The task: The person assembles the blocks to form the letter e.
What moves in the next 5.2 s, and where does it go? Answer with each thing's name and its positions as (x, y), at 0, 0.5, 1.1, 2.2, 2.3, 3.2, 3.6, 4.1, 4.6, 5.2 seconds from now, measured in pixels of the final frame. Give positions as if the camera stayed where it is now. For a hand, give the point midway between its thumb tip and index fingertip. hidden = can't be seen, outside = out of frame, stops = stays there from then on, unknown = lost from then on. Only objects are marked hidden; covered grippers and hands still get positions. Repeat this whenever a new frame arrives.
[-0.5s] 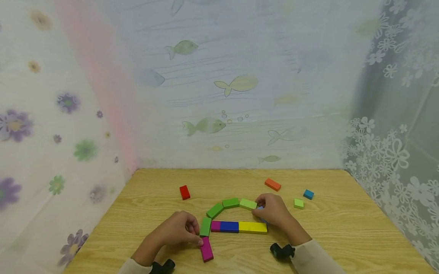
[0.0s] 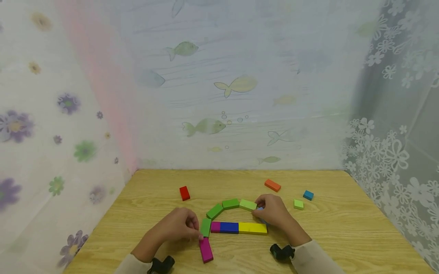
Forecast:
red rectangular block: (185, 193) (185, 193) (185, 193) (186, 194) (186, 195) (197, 194) (205, 200) (213, 219) (221, 249) (222, 265)
left hand: (196, 234) (193, 217) (182, 192) (184, 194) (185, 195) (197, 195) (205, 202) (211, 222) (219, 251) (221, 267)

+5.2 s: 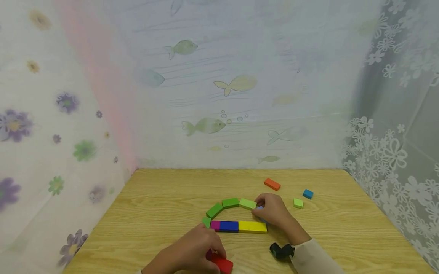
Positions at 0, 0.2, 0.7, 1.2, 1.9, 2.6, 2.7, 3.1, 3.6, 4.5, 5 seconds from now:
right hand: (250, 207) (250, 207) (250, 207) (250, 207) (250, 207) (250, 206) (250, 205) (258, 193) (271, 184) (273, 187) (271, 189)

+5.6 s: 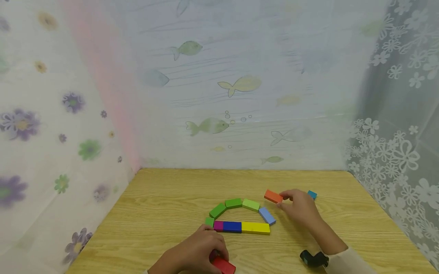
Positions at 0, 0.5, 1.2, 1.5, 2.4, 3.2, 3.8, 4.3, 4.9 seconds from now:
orange rectangular block: (274, 197) (269, 215) (257, 250) (253, 265) (249, 271) (247, 271) (247, 271) stops
right hand: (275, 200) (270, 217) (260, 252) (257, 262) (252, 269) (251, 271) (251, 270) (252, 269) (266, 228)

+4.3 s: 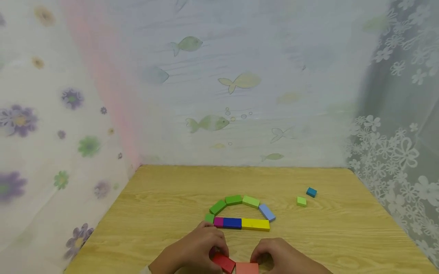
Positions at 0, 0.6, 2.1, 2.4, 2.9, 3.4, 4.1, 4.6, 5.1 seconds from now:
small light green square block: (302, 201) (302, 201) (301, 200) (301, 201) (299, 202) (287, 213) (276, 244) (269, 260) (266, 265)
left hand: (223, 265) (228, 263) (246, 273) stops
right hand: (252, 266) (266, 225) (299, 201) (299, 201) (297, 204) (286, 212) (277, 240) (270, 256) (267, 261)

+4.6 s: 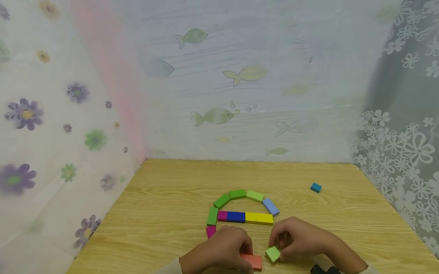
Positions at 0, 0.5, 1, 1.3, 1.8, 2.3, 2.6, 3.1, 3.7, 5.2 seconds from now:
small light green square block: (272, 254) (270, 259) (270, 261) stops
right hand: (273, 250) (270, 255) (271, 257) (271, 259) (271, 260) (271, 259) (271, 259) (272, 252) (281, 213) (313, 189)

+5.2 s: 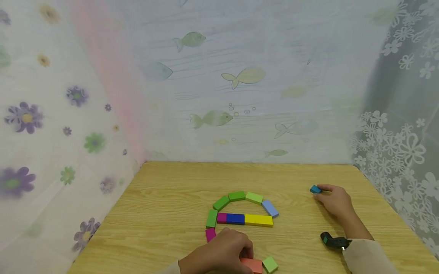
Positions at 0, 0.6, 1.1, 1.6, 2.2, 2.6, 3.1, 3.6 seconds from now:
small teal blue square block: (316, 190) (316, 191) (312, 191) (301, 197) (290, 222) (284, 234) (279, 249) (278, 252)
right hand: (312, 190) (313, 191) (308, 190) (297, 198) (288, 221) (284, 235) (280, 249) (278, 252)

